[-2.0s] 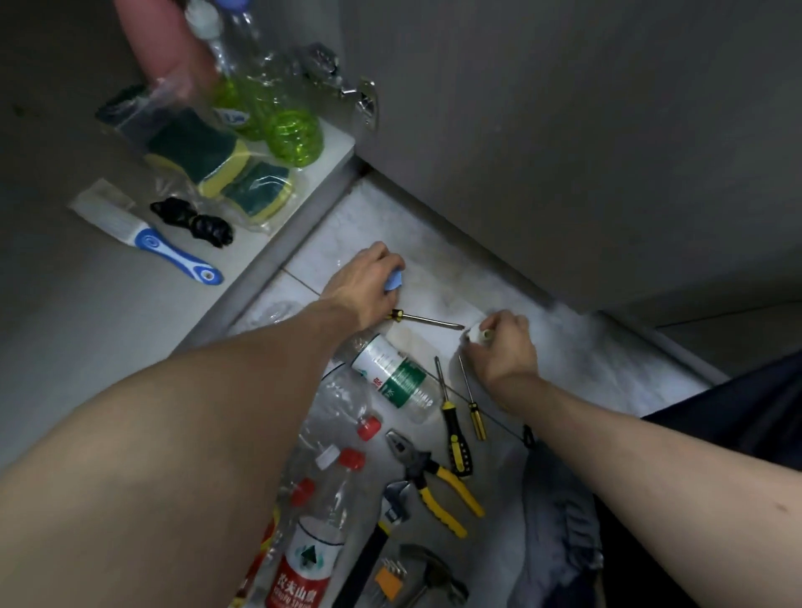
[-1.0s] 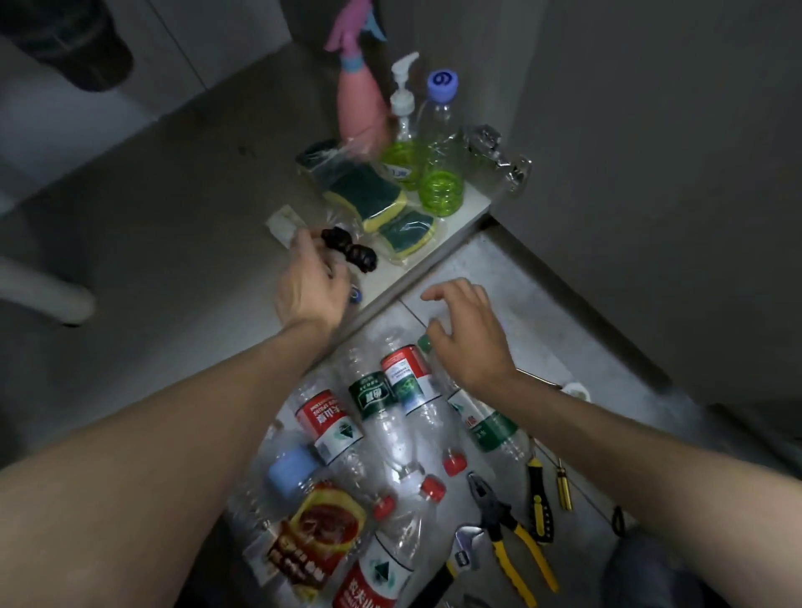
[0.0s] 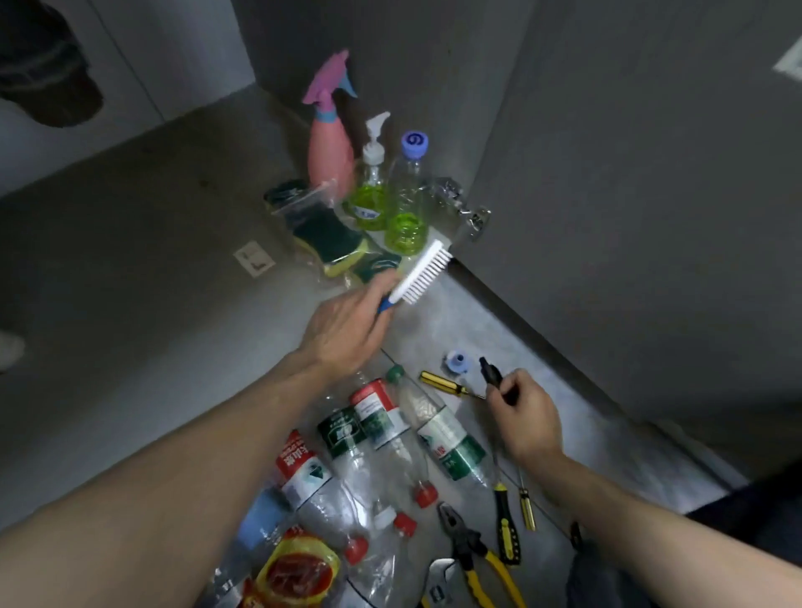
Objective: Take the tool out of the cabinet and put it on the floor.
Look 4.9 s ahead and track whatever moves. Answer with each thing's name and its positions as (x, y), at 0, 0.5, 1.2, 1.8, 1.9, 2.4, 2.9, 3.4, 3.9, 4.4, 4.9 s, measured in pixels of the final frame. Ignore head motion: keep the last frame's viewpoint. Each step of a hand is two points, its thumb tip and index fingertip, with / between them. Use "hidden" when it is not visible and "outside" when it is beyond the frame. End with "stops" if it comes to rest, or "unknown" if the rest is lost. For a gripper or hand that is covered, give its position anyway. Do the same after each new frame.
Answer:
blue and white scrub brush: (393, 297) (434, 323) (402, 329) stops
small black bundle: (499, 381) (500, 361) stops
green and yellow sponge in clear bag: (328, 238) (328, 238) (315, 229) (311, 229) (339, 239) (457, 324) (451, 318) (452, 329) (438, 335) stops
green and yellow sponge in clear bag: (376, 265) (376, 265) (376, 265) (378, 280) (409, 314) (527, 382) (573, 410) (577, 419) stops
green and yellow sponge in clear bag: (287, 198) (287, 198) (287, 198) (287, 198) (287, 198) (287, 198) (287, 198) (287, 198) (287, 198) (293, 205) (295, 222)
purple-capped bottle of green liquid: (409, 198) (409, 198) (409, 198) (409, 198) (409, 198) (409, 198) (409, 198) (409, 198) (409, 198) (409, 197) (421, 220)
left hand: (391, 306)/(398, 275) (425, 341)/(427, 327) (360, 232)/(331, 234) (323, 250)/(314, 256) (344, 263)/(336, 267) (452, 352)/(454, 351) (453, 337)/(456, 317) (454, 353)/(448, 344) (408, 276)/(407, 282) (340, 236)/(323, 211) (312, 257)/(301, 251)
right hand: (493, 389)/(504, 399) (499, 385)/(498, 365) (422, 299)/(412, 285) (378, 319)/(397, 308) (408, 353)/(429, 343) (514, 406)/(538, 409) (559, 422)/(585, 429) (561, 433)/(570, 438) (485, 367)/(472, 351) (406, 193)/(436, 152) (412, 209)/(442, 179)

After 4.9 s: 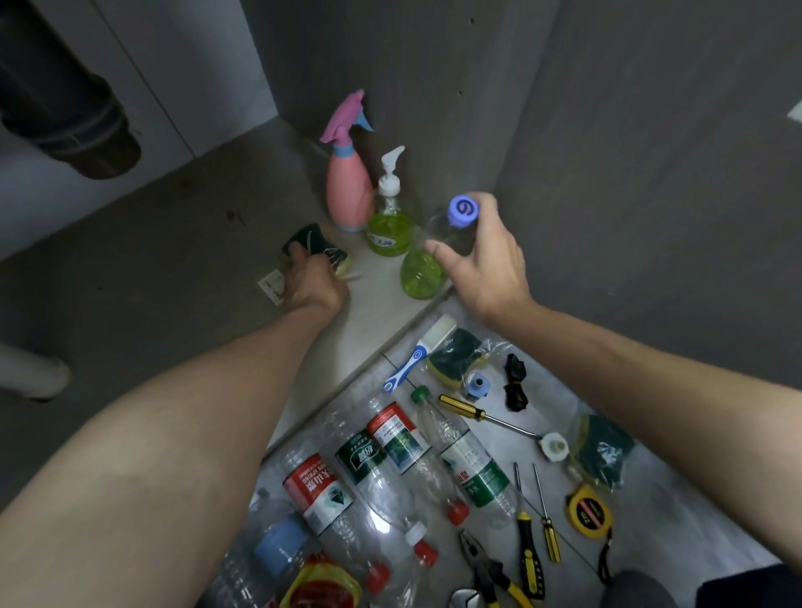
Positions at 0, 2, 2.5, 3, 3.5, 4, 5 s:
green and yellow sponge in clear bag: (316, 249) hidden (507, 423) stops
purple-capped bottle of green liquid: (437, 251) outside outside stops
green soap pump bottle: (388, 227) (388, 227) (388, 227) (388, 230) (440, 325) (454, 382) outside
pink spray bottle: (348, 183) (348, 183) (348, 183) (348, 183) (354, 187) (331, 273) outside
left hand: (332, 284)/(322, 278) (179, 601)/outside (209, 469)/(197, 459) (299, 191)/(286, 169) (354, 124)/(348, 116) (301, 184)/(307, 165) outside
right hand: (428, 243)/(456, 213) (415, 421)/(419, 432) (402, 311)/(404, 293) (382, 193)/(382, 164) (447, 286)/(437, 286) (470, 372)/(459, 383) outside

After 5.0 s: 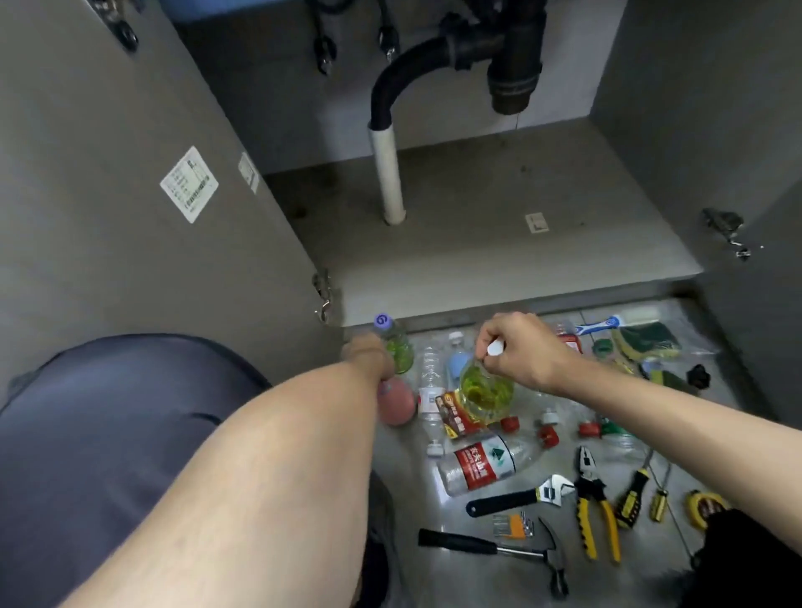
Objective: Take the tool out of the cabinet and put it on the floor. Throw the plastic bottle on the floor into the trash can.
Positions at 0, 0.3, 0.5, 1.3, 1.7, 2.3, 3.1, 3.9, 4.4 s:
green soap pump bottle: (486, 389) (470, 404) (464, 404) (403, 462) (413, 461) stops
red and yellow packet: (459, 412) (459, 412) (459, 412) (459, 412) (459, 412) (480, 408) (549, 298) outside outside
clear bottle with red label and red cap: (489, 460) (489, 460) (489, 460) (489, 460) (489, 460) (479, 467) (599, 344) outside outside
left hand: (381, 377)/(378, 365) (388, 350)/(375, 346) (388, 364)/(376, 354) (411, 337)/(400, 329) (462, 379)/(450, 366) (484, 436)/(468, 377) (561, 341)/(537, 319) outside outside
right hand: (491, 362)/(481, 362) (469, 383)/(461, 381) (463, 386)/(456, 383) (406, 460)/(396, 449) (503, 467)/(485, 433) (513, 481)/(494, 435) (626, 362)/(621, 316) outside outside

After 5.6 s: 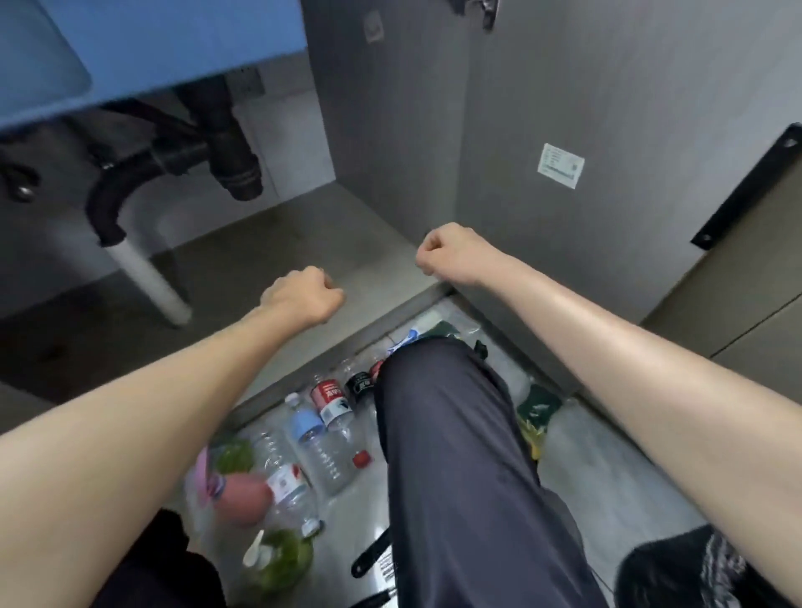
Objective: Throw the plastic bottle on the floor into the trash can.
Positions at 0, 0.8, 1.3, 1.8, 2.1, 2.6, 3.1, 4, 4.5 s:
clear bottle with blue label and white cap: (316, 443) (316, 443) (313, 429) (313, 417) (315, 405) (298, 249) (544, 248) outside outside
clear bottle with red label and red cap: (335, 409) (335, 409) (333, 409) (337, 399) (351, 386) (340, 193) (697, 268) outside outside
left hand: (334, 293)/(328, 311) (316, 436)/(299, 435) (326, 435)/(304, 435) (328, 414)/(306, 419) (331, 415)/(321, 413) (331, 276)/(299, 232) (579, 291)/(545, 234) outside (526, 302)/(518, 316)
right hand: (421, 261)/(420, 271) (351, 435)/(350, 414) (326, 427)/(348, 393) (334, 429)/(332, 419) (355, 426)/(357, 392) (326, 250)/(355, 198) (645, 301)/(668, 271) outside (646, 342)/(637, 335)

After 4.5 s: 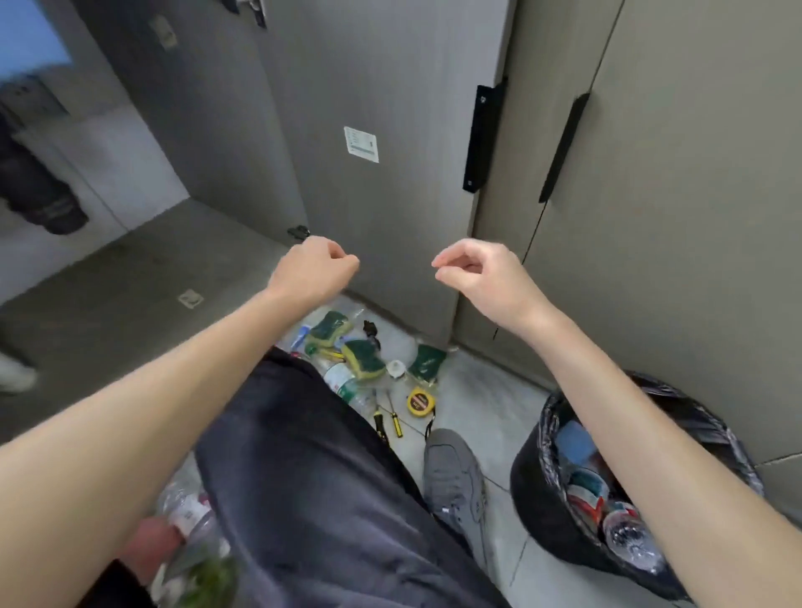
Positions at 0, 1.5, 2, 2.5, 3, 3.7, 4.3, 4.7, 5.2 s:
clear ribbed bottle with white label: (188, 511) (192, 506) (190, 502) (227, 496) (201, 420) (101, 244) (490, 318) (610, 369) (581, 470)
clear bottle with dark green label: hidden (267, 391) (248, 444) (272, 450) (239, 380) (177, 168) (613, 374) (766, 428) (675, 485)
left hand: (348, 264)/(348, 279) (205, 473)/(164, 475) (195, 468)/(159, 450) (228, 477)/(194, 498) (195, 402)/(178, 420) (88, 232)/(81, 230) (518, 314)/(493, 313) (663, 403)/(610, 333) (584, 377)/(590, 385)
right hand: (441, 274)/(433, 270) (263, 412)/(261, 388) (268, 460)/(270, 428) (276, 489)/(288, 444) (227, 423)/(262, 395) (180, 206)/(216, 215) (617, 408)/(611, 402) (680, 447)/(733, 432) (684, 415)/(695, 396)

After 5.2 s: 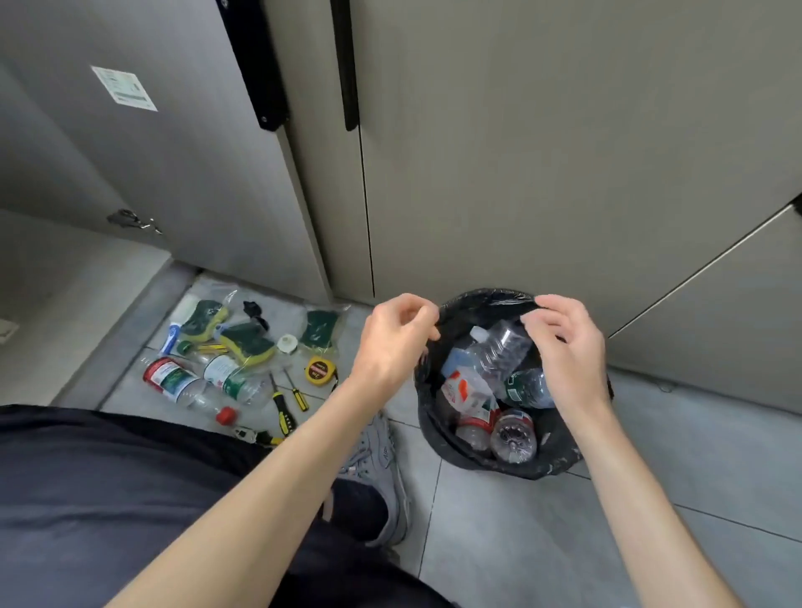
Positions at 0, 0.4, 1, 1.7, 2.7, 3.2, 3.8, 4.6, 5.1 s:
clear bottle with red label and red cap: (172, 380) (172, 380) (172, 380) (172, 380) (87, 472) (29, 425) outside (458, 329) (458, 354)
clear bottle with green cap and green-white label: (226, 375) (226, 375) (226, 375) (213, 385) (197, 421) (47, 338) outside (564, 338) (501, 406)
left hand: (433, 310)/(442, 317) (154, 274)/(158, 298) outside (113, 469)/(122, 471) (108, 455)/(103, 483) (35, 426)/(43, 439) outside (453, 364)/(433, 317) (472, 348)/(462, 320)
right hand: (528, 322)/(535, 302) (273, 258)/(261, 263) outside (203, 400)/(213, 366) (184, 442)/(198, 401) (17, 374)/(54, 335) outside (536, 348)/(572, 308) (520, 363)/(559, 331)

